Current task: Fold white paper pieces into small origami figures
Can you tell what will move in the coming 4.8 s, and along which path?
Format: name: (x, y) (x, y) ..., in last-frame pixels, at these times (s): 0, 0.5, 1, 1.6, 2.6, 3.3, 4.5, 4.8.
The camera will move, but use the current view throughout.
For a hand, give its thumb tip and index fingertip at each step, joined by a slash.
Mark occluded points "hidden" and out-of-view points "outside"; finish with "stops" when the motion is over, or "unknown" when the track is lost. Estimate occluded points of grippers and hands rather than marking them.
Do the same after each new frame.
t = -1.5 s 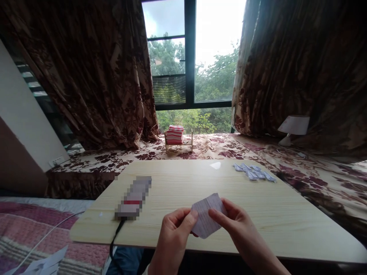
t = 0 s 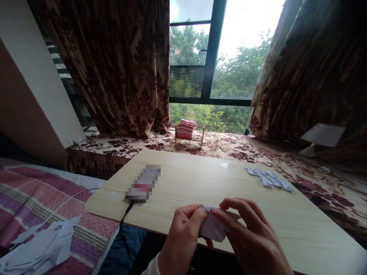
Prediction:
white origami paper: (213, 225) (219, 226) (219, 226) (222, 220) (222, 221) (222, 209) (211, 213) (213, 212)
left hand: (210, 205)/(221, 219) (214, 211)/(224, 211) (212, 207)/(219, 215) (209, 209)/(218, 212) (211, 206)/(211, 222) (214, 200)/(221, 207) (210, 199)/(208, 216) (209, 201)/(213, 215)
right hand: (230, 222)/(210, 211) (234, 225)/(211, 212) (236, 223)/(212, 212) (242, 210)/(230, 203) (240, 204)/(242, 218) (222, 201)/(225, 214) (217, 209)/(204, 202) (218, 211)/(205, 202)

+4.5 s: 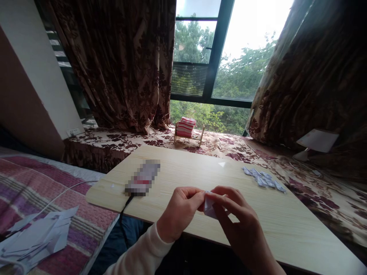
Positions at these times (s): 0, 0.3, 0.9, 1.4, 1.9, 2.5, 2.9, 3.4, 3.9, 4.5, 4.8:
white origami paper: (210, 205) (212, 205) (218, 202) (221, 208) (220, 212) (218, 212) (224, 206) (222, 209) (220, 212) (219, 216) (219, 219)
left hand: (209, 193)/(207, 209) (209, 195)/(212, 207) (213, 199)/(220, 194) (214, 205)/(221, 203) (214, 197)/(214, 206) (212, 195)/(212, 205) (218, 201)/(220, 207) (214, 208)/(223, 207) (216, 202)/(221, 207) (216, 204)/(224, 209) (218, 207)/(222, 214)
right hand: (216, 203)/(204, 196) (217, 204)/(205, 195) (229, 195)/(221, 192) (223, 199)/(221, 206) (219, 201)/(218, 209) (218, 200)/(217, 209) (229, 197)/(225, 206) (229, 202)/(225, 203) (225, 204)/(222, 199) (224, 207)/(221, 207) (223, 207)/(221, 209)

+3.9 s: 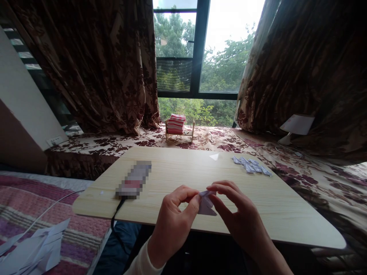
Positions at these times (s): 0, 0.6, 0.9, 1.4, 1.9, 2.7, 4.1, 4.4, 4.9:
white origami paper: (206, 204) (205, 208) (205, 211) (205, 213) (193, 201) (202, 162) (198, 165) stops
left hand: (201, 195)/(207, 199) (202, 197)/(209, 201) (204, 199)/(208, 205) (202, 199)/(204, 207) (186, 190)/(187, 193) (200, 160)/(200, 163) (196, 162)/(196, 168) stops
right hand: (211, 196)/(207, 192) (210, 199)/(207, 199) (209, 199)/(207, 202) (207, 200)/(210, 209) (223, 185)/(222, 193) (204, 159)/(203, 163) (202, 159)/(199, 164) (201, 161)/(200, 168) (204, 160)/(204, 172)

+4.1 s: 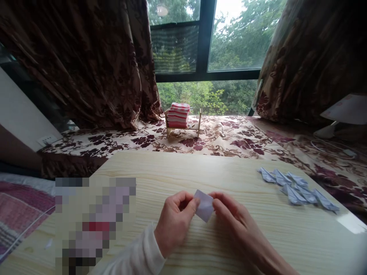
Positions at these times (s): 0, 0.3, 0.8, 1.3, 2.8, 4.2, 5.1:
white origami paper: (204, 205) (206, 206) (204, 202) (203, 206) (211, 209) (213, 211) (208, 225)
left hand: (201, 199)/(201, 209) (204, 204)/(204, 217) (202, 201)/(204, 215) (201, 200)/(201, 209) (205, 206)/(210, 223) (207, 208)/(212, 212) (202, 209)/(205, 223)
right hand: (212, 197)/(207, 200) (210, 202)/(208, 211) (217, 197)/(216, 218) (213, 207)/(211, 210) (212, 212)/(213, 201) (212, 205)/(212, 204) (208, 213)/(201, 209)

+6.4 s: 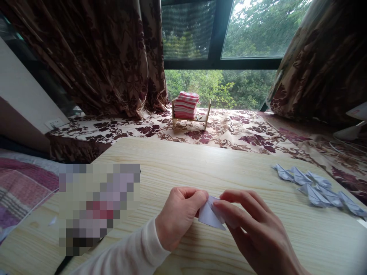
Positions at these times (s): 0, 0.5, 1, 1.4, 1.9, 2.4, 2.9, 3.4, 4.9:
white origami paper: (212, 213) (215, 202) (226, 215) (226, 210) (227, 211) (225, 205) (222, 205) (219, 204) (218, 207)
left hand: (214, 193)/(207, 212) (206, 189)/(208, 204) (218, 199)/(221, 217) (221, 208)/(232, 218) (227, 209)/(236, 212) (226, 203)/(229, 202) (228, 205)/(231, 205) (223, 201)/(229, 204) (221, 200)/(226, 201)
right hand: (230, 213)/(213, 206) (242, 207)/(228, 209) (227, 203)/(226, 213) (228, 200)/(228, 212) (228, 198)/(228, 214) (231, 192)/(219, 198) (230, 199)/(219, 191) (221, 209)/(214, 194) (229, 207)/(215, 200)

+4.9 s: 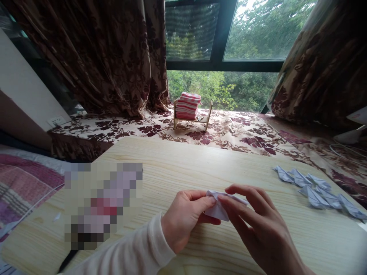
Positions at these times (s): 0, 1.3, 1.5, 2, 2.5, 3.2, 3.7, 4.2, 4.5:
white origami paper: (220, 206) (220, 207) (226, 207) (230, 211) (227, 211) (226, 215) (216, 190) (233, 199) (230, 202)
left hand: (224, 199)/(228, 201) (214, 191)/(218, 208) (215, 193)/(220, 211) (220, 196)/(230, 208) (221, 198)/(232, 208) (221, 201)/(224, 215) (211, 181)/(211, 189) (226, 198)/(226, 211) (227, 201)/(229, 207)
right hand: (231, 207)/(218, 199) (232, 209)/(219, 200) (247, 196)/(229, 191) (232, 194)/(236, 219) (229, 200)/(225, 212) (229, 203)/(226, 217) (252, 180)/(241, 189) (238, 189)/(232, 196) (234, 191)/(229, 200)

